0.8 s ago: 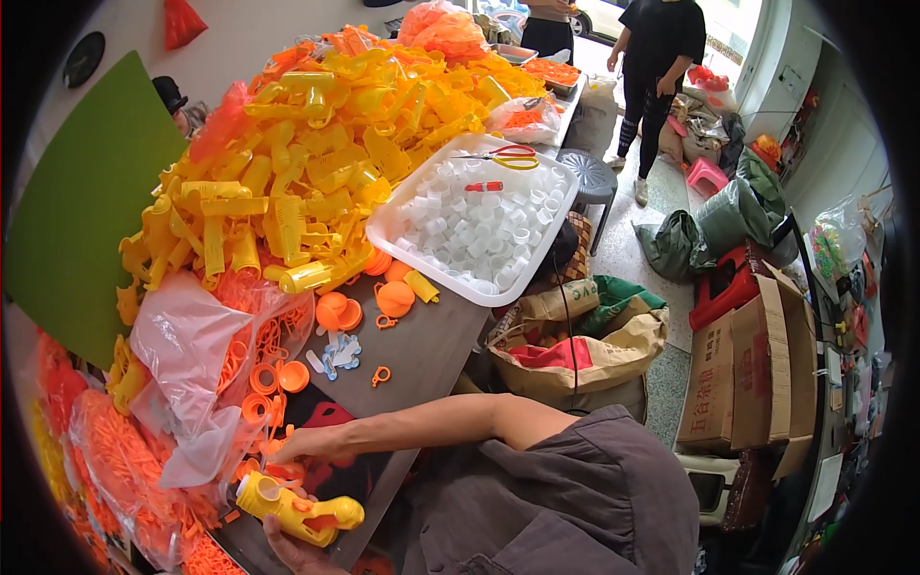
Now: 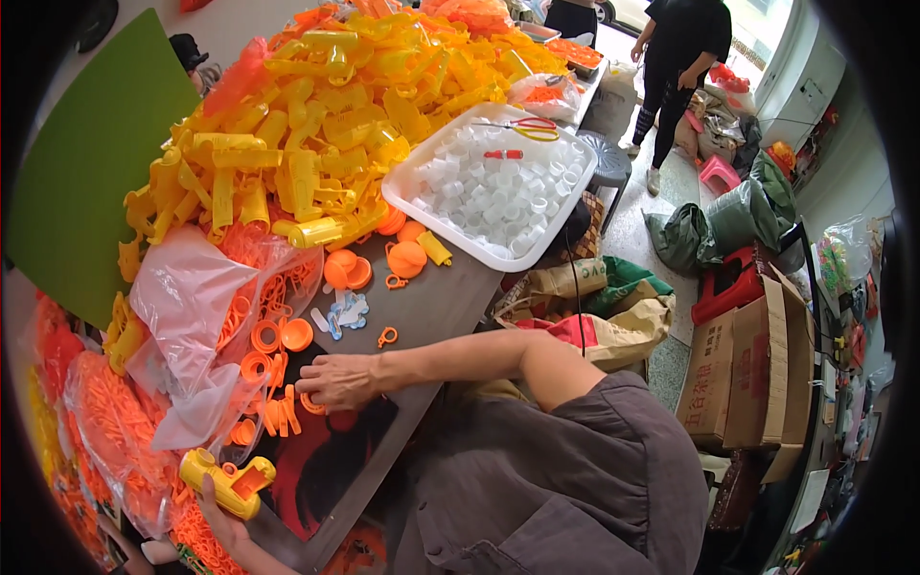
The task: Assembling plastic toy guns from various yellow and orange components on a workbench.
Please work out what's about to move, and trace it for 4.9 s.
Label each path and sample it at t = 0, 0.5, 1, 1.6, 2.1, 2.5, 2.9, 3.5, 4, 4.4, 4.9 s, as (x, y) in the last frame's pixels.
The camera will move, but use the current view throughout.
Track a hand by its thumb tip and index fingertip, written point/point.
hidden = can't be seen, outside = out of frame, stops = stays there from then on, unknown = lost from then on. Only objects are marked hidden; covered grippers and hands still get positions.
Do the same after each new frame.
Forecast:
yellow toy gun body: (227, 483) (239, 495) (291, 442) (307, 399) (305, 395) (305, 399) (330, 427) (342, 450) (301, 519) (284, 473) (264, 423)
orange muzzle ring: (313, 401) (331, 376) (332, 379) (311, 366) (307, 363) (307, 365) (335, 399) (352, 428) (250, 514) (232, 467) (226, 420)
small orange plastic loop: hidden hidden hidden hidden hidden hidden hidden hidden hidden (274, 304) (306, 431)
left hand: (202, 477)/(197, 462) (236, 495)/(206, 485) (319, 444)/(265, 420) (338, 402)/(294, 376) (336, 401)/(291, 378) (335, 403)/(289, 379) (358, 432)/(308, 380) (371, 449)/(318, 404) (266, 540)/(267, 489) (243, 487)/(254, 443) (246, 432)/(235, 416)
right hand: (333, 411)/(328, 399) (348, 360)/(329, 348) (351, 382)/(311, 380) (305, 372)/(293, 357) (300, 375)/(296, 355) (303, 379)/(297, 357) (311, 380)/(307, 377) (295, 408)/(305, 421) (285, 315)/(300, 305) (273, 314)/(277, 306) (283, 422)/(295, 420)

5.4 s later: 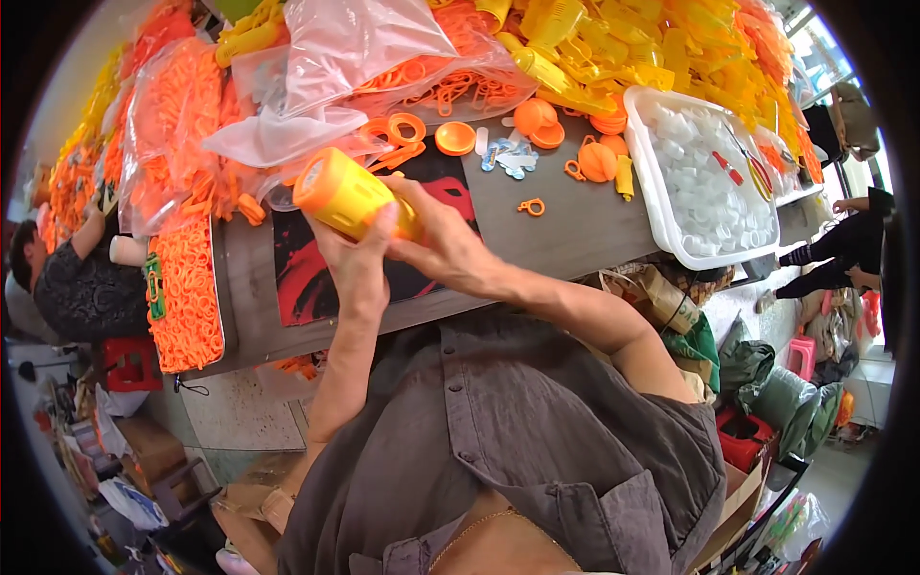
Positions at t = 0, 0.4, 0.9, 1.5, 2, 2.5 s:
yellow toy gun body: (365, 203) (373, 208) (375, 232) (404, 237) (433, 260) (461, 274)
orange muzzle ring: (316, 178) (317, 201) hidden hidden hidden hidden
orange round end cap: (535, 116) (535, 116) (531, 117) (421, 210) (457, 236) hidden
left hand: (375, 205)/(323, 174) (364, 255)/(330, 197) (391, 258)/(349, 216) (435, 250)/(397, 200) (454, 276)/(438, 212) (473, 293)/(464, 240)
right hand: (380, 245)/(379, 182) (384, 247)/(386, 187) (532, 118)/(552, 116) (427, 170)/(425, 177) (448, 185)/(437, 190) (432, 231)/(426, 232)

